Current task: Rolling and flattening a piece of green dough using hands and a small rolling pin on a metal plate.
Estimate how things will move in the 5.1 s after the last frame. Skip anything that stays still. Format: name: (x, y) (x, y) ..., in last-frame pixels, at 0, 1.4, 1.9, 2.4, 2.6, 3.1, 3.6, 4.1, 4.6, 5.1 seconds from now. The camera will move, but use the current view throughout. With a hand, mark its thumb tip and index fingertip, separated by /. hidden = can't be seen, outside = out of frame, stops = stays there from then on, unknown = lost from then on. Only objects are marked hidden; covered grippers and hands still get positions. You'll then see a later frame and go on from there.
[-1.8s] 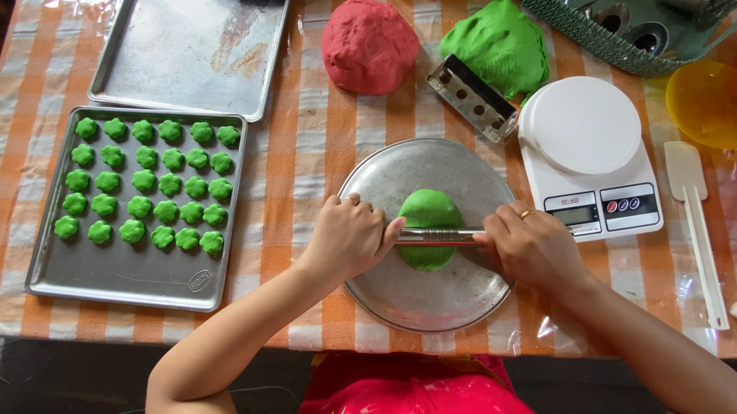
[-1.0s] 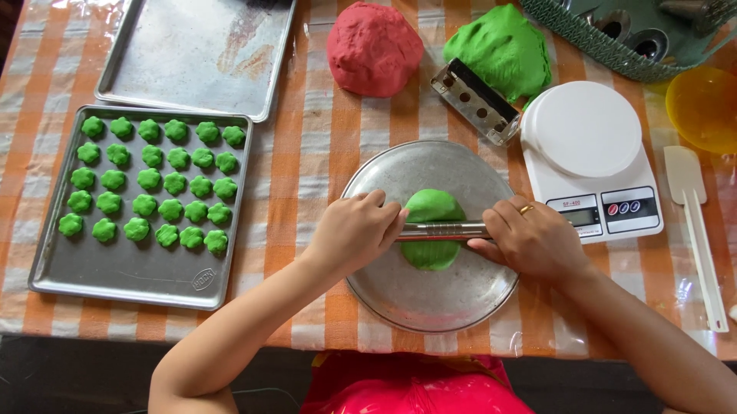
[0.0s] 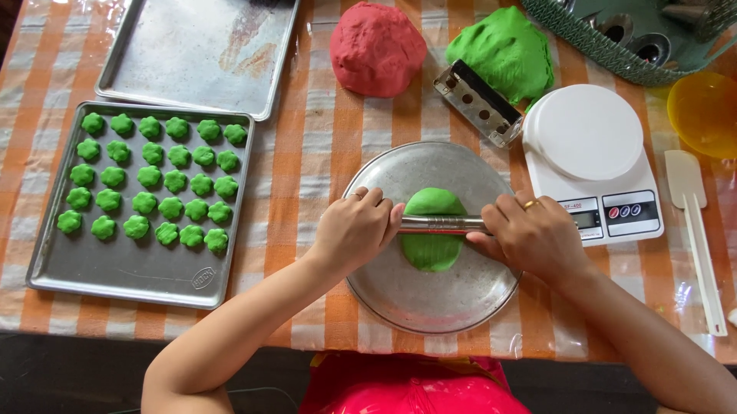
steel rolling pin: (447, 224) (451, 213) (449, 209) (447, 204) (450, 203) (446, 199) (443, 196) (441, 193) (442, 186) (445, 182)
left hand: (401, 210)/(382, 218) (407, 207)/(393, 203) (403, 202)/(388, 201) (402, 185)/(388, 191) (399, 181)/(385, 192) (394, 174)/(377, 192) (402, 186)/(380, 200) (402, 174)/(379, 193) (397, 167)/(382, 179) (396, 160)/(379, 171)
right hand: (468, 234)/(498, 222) (470, 198)/(493, 219) (465, 193)/(491, 215) (459, 189)/(476, 198) (457, 190)/(476, 202) (454, 197)/(482, 196) (459, 176)/(486, 205) (466, 180)/(486, 189) (465, 171)/(482, 183) (462, 169)/(488, 182)

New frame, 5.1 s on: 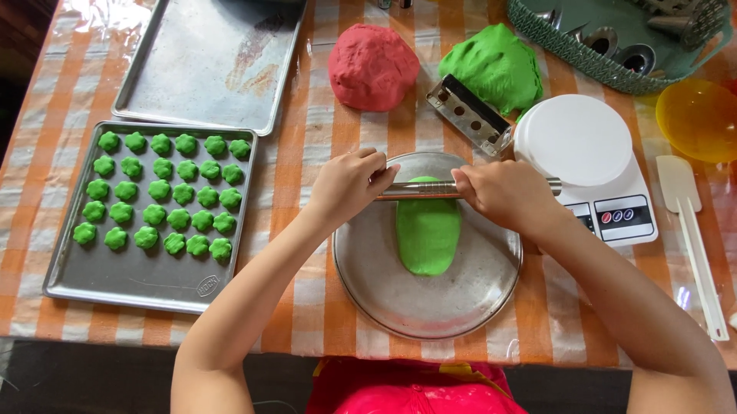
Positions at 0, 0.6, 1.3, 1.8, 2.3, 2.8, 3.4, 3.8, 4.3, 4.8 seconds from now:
steel rolling pin: (439, 190) (437, 184) (437, 180) (433, 177) (433, 171) (434, 168) (433, 164) (435, 160) (441, 185) (443, 199)
left hand: (391, 170)/(376, 181) (390, 160)/(370, 179) (403, 169)/(385, 170) (404, 167)/(380, 168) (397, 156)/(378, 165) (392, 154)/(376, 165) (385, 156)/(359, 153) (380, 149)/(361, 154) (373, 172)/(360, 191) (386, 188)/(374, 194)
right hand: (455, 177)/(481, 190) (451, 169)/(469, 172) (447, 165)/(474, 173) (445, 166)/(476, 174) (443, 163)/(471, 170) (448, 162)/(461, 156) (450, 161)/(470, 155) (453, 155)/(477, 157) (462, 175)/(493, 187) (466, 193)/(487, 199)

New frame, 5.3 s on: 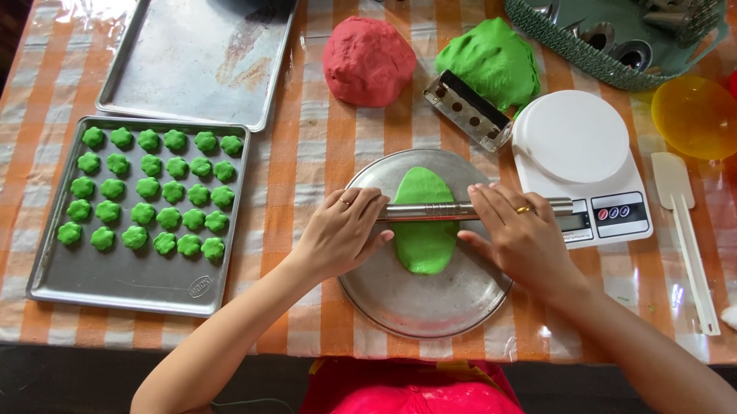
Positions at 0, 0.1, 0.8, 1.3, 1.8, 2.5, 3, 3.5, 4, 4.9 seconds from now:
steel rolling pin: (447, 210) (447, 214) (446, 236) (444, 244) (446, 243) (448, 272) (448, 259) (439, 218) (436, 197) (432, 246)
small flat piece of green dough: (425, 221) (424, 220) (424, 221) (423, 221) (425, 221) (426, 223) (425, 226) (424, 225) (421, 203) (421, 273)
round metal plate: (425, 243) (425, 243) (425, 243) (425, 243) (425, 243) (425, 243) (425, 243) (425, 243) (422, 221) (419, 290)
left hand: (390, 233)/(383, 201) (394, 244)/(385, 202) (394, 296)/(389, 229) (392, 315)/(388, 249) (401, 268)/(383, 196) (390, 324)/(381, 261) (398, 305)/(381, 233) (397, 197)/(381, 155) (388, 176)/(377, 145) (361, 201)/(367, 190)
right hand: (456, 234)/(468, 191) (451, 245)/(469, 195) (449, 297)/(474, 232) (451, 311)/(473, 254) (446, 277)/(467, 204) (449, 339)/(467, 267) (455, 308)/(462, 240) (449, 223)/(456, 162) (460, 186)/(472, 162) (459, 212)/(472, 209)

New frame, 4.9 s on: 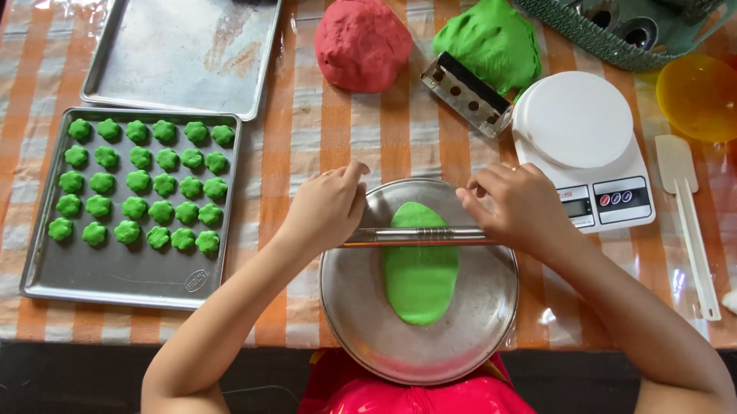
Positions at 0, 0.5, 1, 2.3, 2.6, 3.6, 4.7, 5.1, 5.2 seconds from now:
steel rolling pin: (432, 236) (433, 257) (434, 249) (430, 229) (432, 232) (434, 254) (436, 293) (435, 272) (435, 281)
left hand: (359, 191)/(365, 180) (383, 235)/(381, 198) (380, 221)/(372, 183) (388, 175)/(371, 151) (386, 179)/(377, 139) (407, 288)/(386, 208) (401, 392)/(385, 290) (406, 337)/(384, 245) (405, 358)/(384, 263)
right hand: (458, 201)/(471, 198) (449, 259)/(453, 195) (457, 234)/(463, 197) (464, 161)/(477, 159) (464, 174)/(475, 168) (450, 303)/(463, 227) (455, 384)/(472, 298) (454, 325)/(469, 244) (455, 342)/(469, 263)

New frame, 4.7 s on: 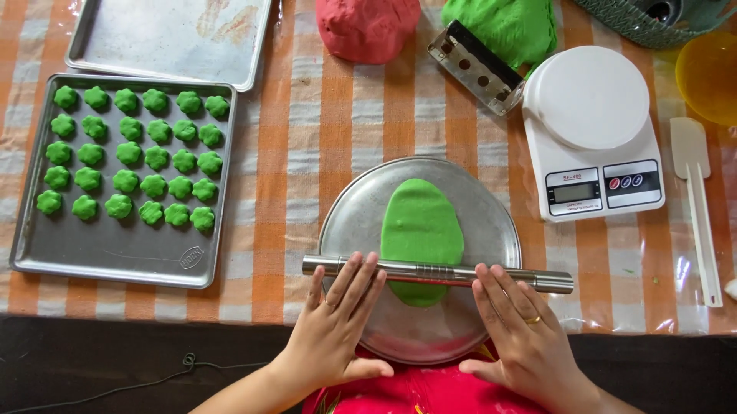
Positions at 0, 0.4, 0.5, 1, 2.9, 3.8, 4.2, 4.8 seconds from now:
steel rolling pin: (438, 274) (438, 252) (437, 261) (435, 271) hidden hidden hidden hidden
small flat piece of green dough: (421, 241) (421, 240) (422, 243) (422, 241) (412, 197) (389, 167) (407, 202) (403, 205)
round metal plate: (420, 260) (420, 260) (420, 260) (420, 260) (414, 220) (403, 185) (423, 214) (428, 213)
left hand: (399, 371)/(385, 269) (405, 317)/(385, 223) (405, 338)/(384, 242) (391, 368)/(387, 302) (383, 307)/(362, 249) (355, 265)/(335, 217) (375, 342)/(382, 289) (338, 209)/(342, 190)
right hand: (453, 364)/(474, 279) (454, 306)/(473, 224) (455, 323)/(472, 243) (480, 301)/(481, 266) (692, 211)/(691, 207) (465, 176)/(463, 125) (469, 164)/(444, 120) (434, 268)/(435, 198)

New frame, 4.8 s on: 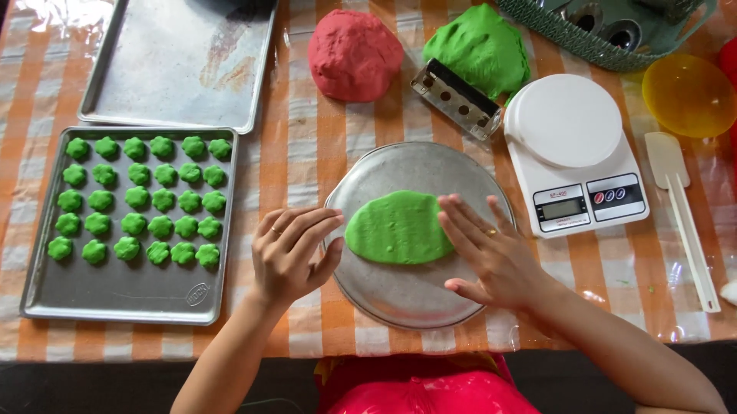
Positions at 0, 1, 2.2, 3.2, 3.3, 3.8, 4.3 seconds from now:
small flat piece of green dough: (403, 228) (409, 227) (416, 238) stops
left hand: (342, 235)/(344, 217) (393, 267)/(389, 213) (403, 320)/(411, 257) (391, 318)/(405, 260) (399, 323)/(413, 259) (399, 302)/(399, 226) (393, 255)/(394, 197)
right hand: (436, 287)/(432, 220) (431, 288)/(429, 211) (429, 316)/(416, 243) (458, 335)/(437, 255) (456, 321)/(448, 232) (440, 298)/(446, 206) (450, 277)/(454, 194)

